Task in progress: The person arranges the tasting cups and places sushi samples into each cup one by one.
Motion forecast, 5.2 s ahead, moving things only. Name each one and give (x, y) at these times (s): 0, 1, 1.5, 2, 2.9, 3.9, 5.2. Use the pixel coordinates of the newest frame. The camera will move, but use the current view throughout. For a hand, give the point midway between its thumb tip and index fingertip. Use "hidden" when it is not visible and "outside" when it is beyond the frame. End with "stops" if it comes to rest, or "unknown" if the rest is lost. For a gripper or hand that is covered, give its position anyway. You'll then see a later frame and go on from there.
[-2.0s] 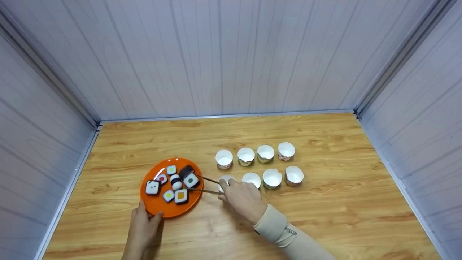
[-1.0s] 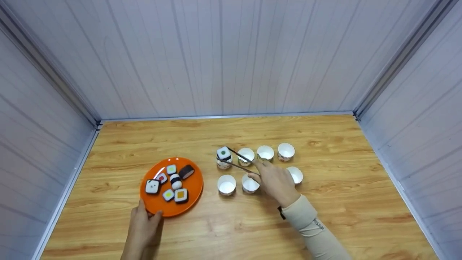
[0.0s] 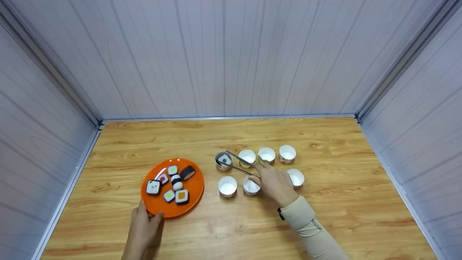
thin metal tongs: (240, 164) (226, 169) (208, 177) (205, 178) (210, 175) (264, 161) (259, 163)
black seaweed-wrapped sushi piece: (188, 173) (188, 173) (188, 173) (188, 173) (190, 170) (246, 151) (246, 157)
right hand: (250, 172) (233, 172) (214, 177) (212, 179) (216, 177) (270, 167) (267, 171)

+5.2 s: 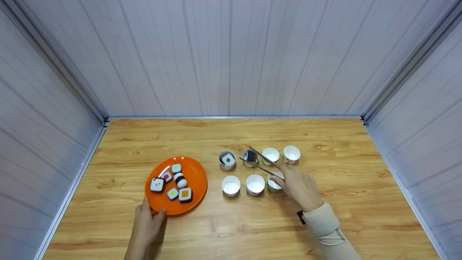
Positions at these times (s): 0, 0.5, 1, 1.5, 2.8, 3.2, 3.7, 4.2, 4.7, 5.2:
thin metal tongs: (263, 163) (233, 179) (211, 195) (207, 201) (240, 179) (271, 168) (290, 163) (290, 166) (286, 164) (276, 163)
large sushi roll with orange center: (186, 194) (186, 194) (186, 194) (186, 194) (220, 169) (250, 155) (273, 150) (272, 153) (269, 156) (269, 156)
right hand: (271, 172) (244, 183) (222, 198) (215, 204) (248, 184) (276, 175) (296, 172) (295, 175) (291, 172) (277, 171)

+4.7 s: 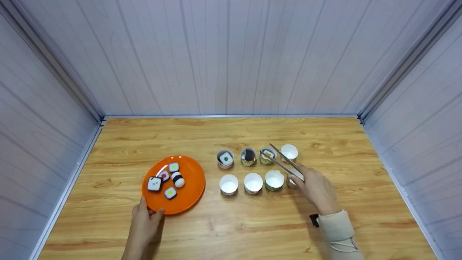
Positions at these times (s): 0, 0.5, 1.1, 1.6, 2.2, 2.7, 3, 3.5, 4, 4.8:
thin metal tongs: (284, 162) (274, 161) (212, 181) (198, 185) (197, 185) (205, 183) (223, 175) (239, 170) (285, 160) (307, 164)
white nigiri with black band: (178, 179) (178, 179) (178, 179) (178, 179) (178, 179) (184, 176) (203, 166) (218, 159) (265, 146) (290, 151)
right hand: (289, 171) (275, 169) (220, 183) (207, 188) (205, 189) (213, 186) (231, 179) (246, 175) (290, 168) (311, 172)

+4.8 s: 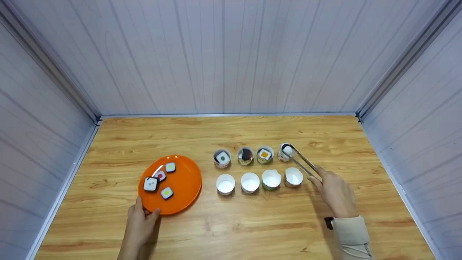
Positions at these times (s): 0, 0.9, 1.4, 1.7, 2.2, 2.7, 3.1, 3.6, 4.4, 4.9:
thin metal tongs: (304, 163) (250, 159) (193, 182) (183, 189) (173, 189) (172, 188) (183, 187) (217, 187) (247, 194) (247, 193)
large sushi roll with speckled center: (151, 184) (151, 184) (151, 184) (151, 184) (151, 184) (151, 184) (160, 180) (193, 177) (226, 182) (226, 186)
right hand: (308, 171) (257, 167) (202, 183) (190, 189) (181, 190) (181, 190) (191, 189) (226, 191) (255, 200) (255, 200)

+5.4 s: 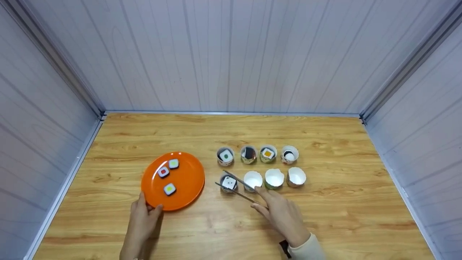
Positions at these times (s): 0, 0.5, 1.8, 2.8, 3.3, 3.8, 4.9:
thin metal tongs: (241, 188) (198, 196) (198, 195) (274, 188) (274, 191) (274, 190) (203, 162)
small sushi roll with yellow center: (170, 189) (170, 189) (176, 186) (252, 174) (250, 181) (250, 181) hidden
right hand: (250, 195) (210, 200) (206, 199) (281, 198) (280, 201) (280, 201) (211, 166)

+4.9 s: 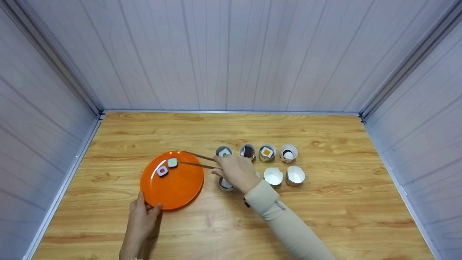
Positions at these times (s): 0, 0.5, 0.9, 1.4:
thin metal tongs: (201, 161) (188, 162) (189, 164) (200, 161)
small sushi roll with light green center: (173, 162) (173, 162) (172, 163) (181, 158)
right hand: (210, 165) (199, 165) (200, 167) (209, 164)

